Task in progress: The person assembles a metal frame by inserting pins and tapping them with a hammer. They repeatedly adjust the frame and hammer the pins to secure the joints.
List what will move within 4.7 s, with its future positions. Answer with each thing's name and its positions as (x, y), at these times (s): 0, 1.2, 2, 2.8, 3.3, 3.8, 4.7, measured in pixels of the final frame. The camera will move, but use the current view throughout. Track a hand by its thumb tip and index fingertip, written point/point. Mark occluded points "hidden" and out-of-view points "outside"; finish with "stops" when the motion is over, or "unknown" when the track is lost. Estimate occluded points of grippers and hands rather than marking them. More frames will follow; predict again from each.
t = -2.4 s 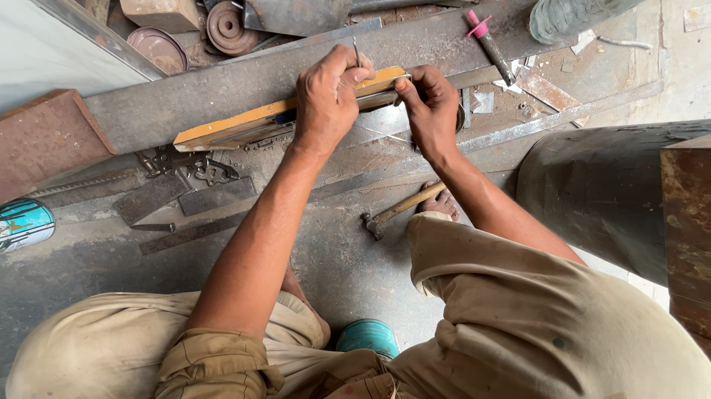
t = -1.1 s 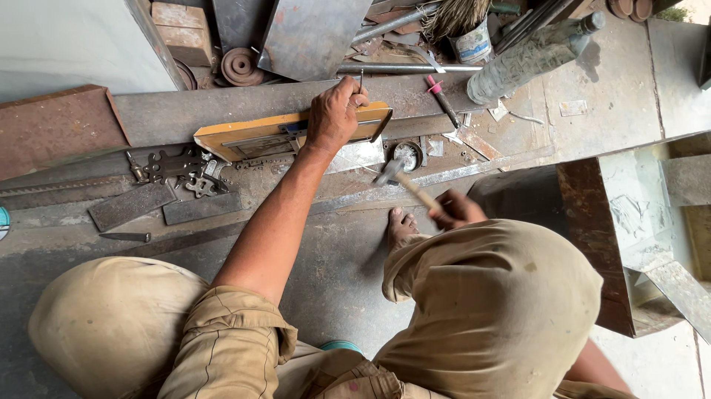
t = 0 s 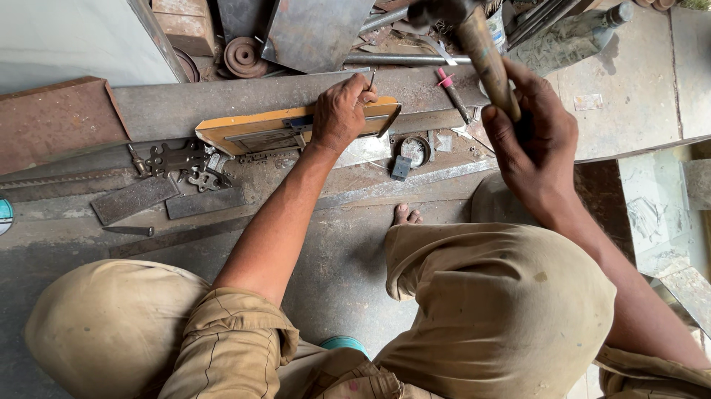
wooden-handled hammer: (480, 50) (455, 93) (483, 61) (404, 179) (394, 215) stops
yellow metal frame: (295, 129) (297, 127) (298, 127) (301, 121) (303, 123) (303, 122) (304, 102)
left hand: (368, 91)/(366, 91) (372, 84)/(367, 84) (370, 93)/(369, 92) (365, 99)/(373, 81) (353, 88)/(362, 58) (354, 86)/(365, 60) (368, 90)/(366, 87)
right hand: (491, 112)/(503, 69) (464, 139)/(475, 98) (483, 97)/(487, 60) (427, 204)/(422, 192) (389, 101)/(392, 88) (392, 99)/(394, 76) (396, 26)/(397, 27)

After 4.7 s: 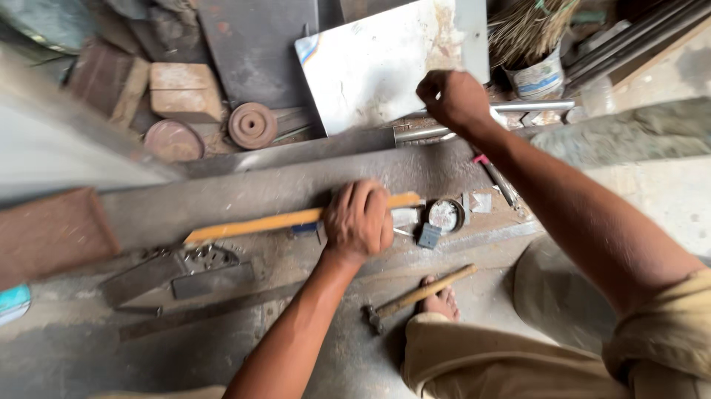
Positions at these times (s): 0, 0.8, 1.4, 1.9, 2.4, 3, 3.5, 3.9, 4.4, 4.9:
yellow metal frame: (302, 222) (307, 237) (305, 234) (311, 232) (310, 232) (314, 231) (320, 220) (304, 248) (315, 259) (315, 259)
thin metal pin: hidden hidden hidden hidden hidden hidden (404, 109) (443, 143) (543, 233) hidden
shiny rectangular metal sheet: (383, 64) (387, 80) (381, 77) (375, 73) (393, 80) stops
left hand: (381, 203)/(379, 196) (384, 193)/(384, 189) (384, 195)/(383, 193) (388, 198)/(385, 193) (384, 198)/(385, 193) (387, 199)/(385, 193) (390, 202)/(388, 197) (415, 238)/(421, 225) unknown
right hand: (421, 94)/(422, 92) (387, 108)/(375, 36) unknown

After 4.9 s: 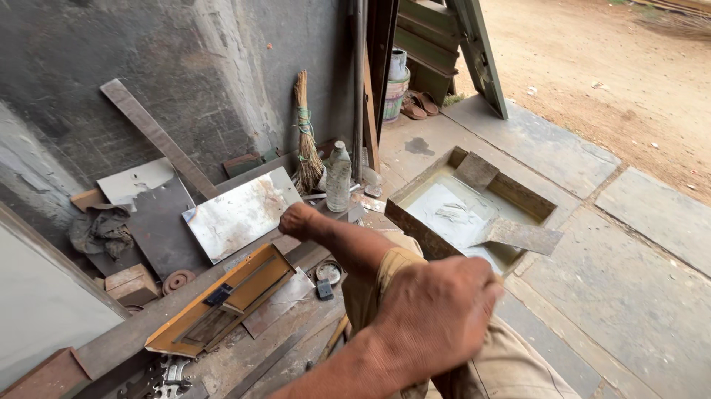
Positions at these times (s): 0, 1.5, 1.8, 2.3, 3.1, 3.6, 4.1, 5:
yellow metal frame: (224, 301) (224, 301) (224, 301) (224, 301) (242, 310) (267, 315) (267, 321) (263, 315)
thin metal pin: hidden hidden (224, 300) (243, 294) (219, 307) (204, 316) (198, 326) (195, 325)
small steel block: (240, 267) (240, 267) (240, 267) (240, 267) (240, 267) (246, 266) (242, 271) (213, 290)
left hand: (503, 306)/(484, 307) (191, 287)/(200, 284) (221, 308)/(232, 313) (243, 310)/(247, 314) (183, 354)/(169, 341) (202, 350)/(202, 337) (213, 351)/(197, 345) (212, 345)/(196, 345)
right hand: (293, 230)/(294, 228) (221, 260)/(220, 249) (239, 281)/(245, 280) (238, 298)/(244, 301) (292, 281)/(292, 270) (252, 262)/(252, 258) (245, 264)/(240, 261) (212, 296)/(211, 291)

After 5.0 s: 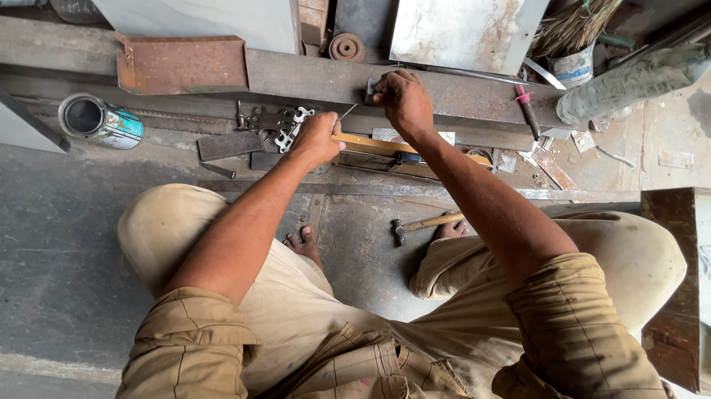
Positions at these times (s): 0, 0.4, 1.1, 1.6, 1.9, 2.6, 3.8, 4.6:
yellow metal frame: (407, 158) (408, 157) (429, 109) (427, 111) (424, 113) (425, 115) (422, 111) (429, 110)
thin metal pin: (347, 113) (357, 104) (360, 64) (362, 63) (344, 28) (348, 36) hidden (366, 59)
left hand: (348, 145)/(336, 133) (354, 138)/(344, 126) (369, 98)/(354, 85) (365, 93)/(356, 85) (360, 37)/(351, 48) (363, 44)/(371, 43) (333, 48)/(337, 47) (376, 67)/(384, 65)
right hand: (377, 96)/(379, 91) (396, 113)/(409, 110) (416, 117)/(411, 86) (415, 115)/(410, 85) (416, 116)/(411, 89) (417, 120)/(417, 96) (413, 114)/(410, 94) (413, 118)/(412, 91)

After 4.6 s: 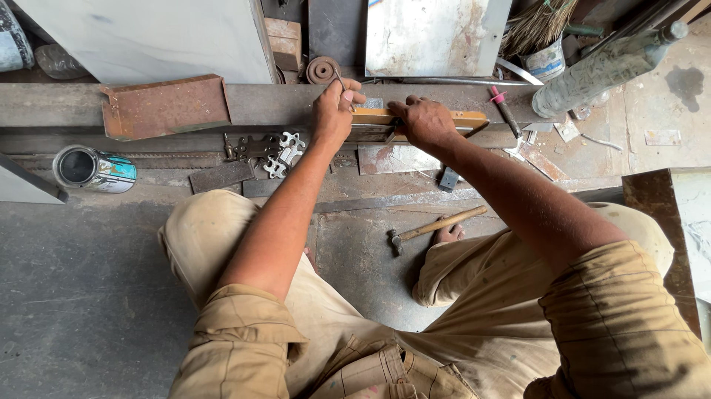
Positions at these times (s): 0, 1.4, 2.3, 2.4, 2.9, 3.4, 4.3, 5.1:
wooden-handled hammer: (437, 225) (429, 186) (426, 120) (423, 85) (420, 68) (410, 90) (393, 116) (369, 269)
thin metal pin: (340, 82) (346, 84) (351, 91) (357, 86) (357, 95) (349, 93) (360, 96) (360, 96)
left hand: (350, 89)/(358, 85) (355, 89)/(361, 90) (358, 96)/(362, 96) (358, 97)/(362, 98) (357, 101)/(362, 100) (355, 97)/(361, 98) (360, 103)/(364, 100) (346, 108)/(351, 69)
right hand: (393, 132)/(390, 106) (433, 193)/(445, 193) (436, 153)/(444, 159) (438, 143)/(451, 146) (429, 132)/(441, 128) (429, 141)/(443, 144) (412, 153)/(431, 154) (371, 119)/(388, 105)

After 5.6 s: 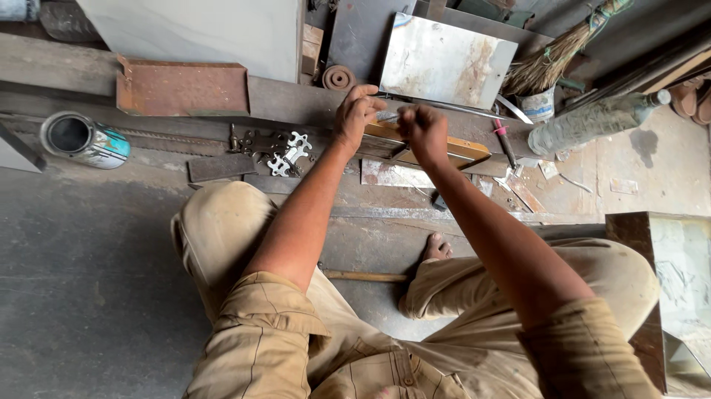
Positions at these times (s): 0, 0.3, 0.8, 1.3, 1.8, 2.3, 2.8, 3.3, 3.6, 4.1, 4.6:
yellow metal frame: (420, 149) (421, 146) (421, 144) (420, 169) (464, 149) (408, 166) (324, 138) (322, 136) (322, 134) (326, 133) (328, 134)
thin metal pin: (388, 120) hidden hidden hidden hidden hidden (389, 212) (398, 188) (404, 172) (415, 142) (416, 112)
left hand: (370, 91)/(380, 77) (365, 87)/(379, 80) (374, 89)/(384, 75) (305, 52)/(309, 41) (368, 97)/(384, 109) (397, 157)/(397, 132) (356, 141)/(367, 145) (343, 135)/(354, 131) (339, 131)/(366, 105) (358, 126)/(371, 116) (361, 136)/(376, 118)
right hand: (396, 99)/(391, 103) (393, 107)/(377, 100) (400, 141)/(412, 131) (424, 168)/(432, 156) (535, 139)/(544, 144) (445, 192)/(440, 181) (387, 224)/(402, 212) (376, 202)/(385, 198) (384, 211)/(382, 210) (429, 150)/(425, 150) (406, 120)/(403, 117)

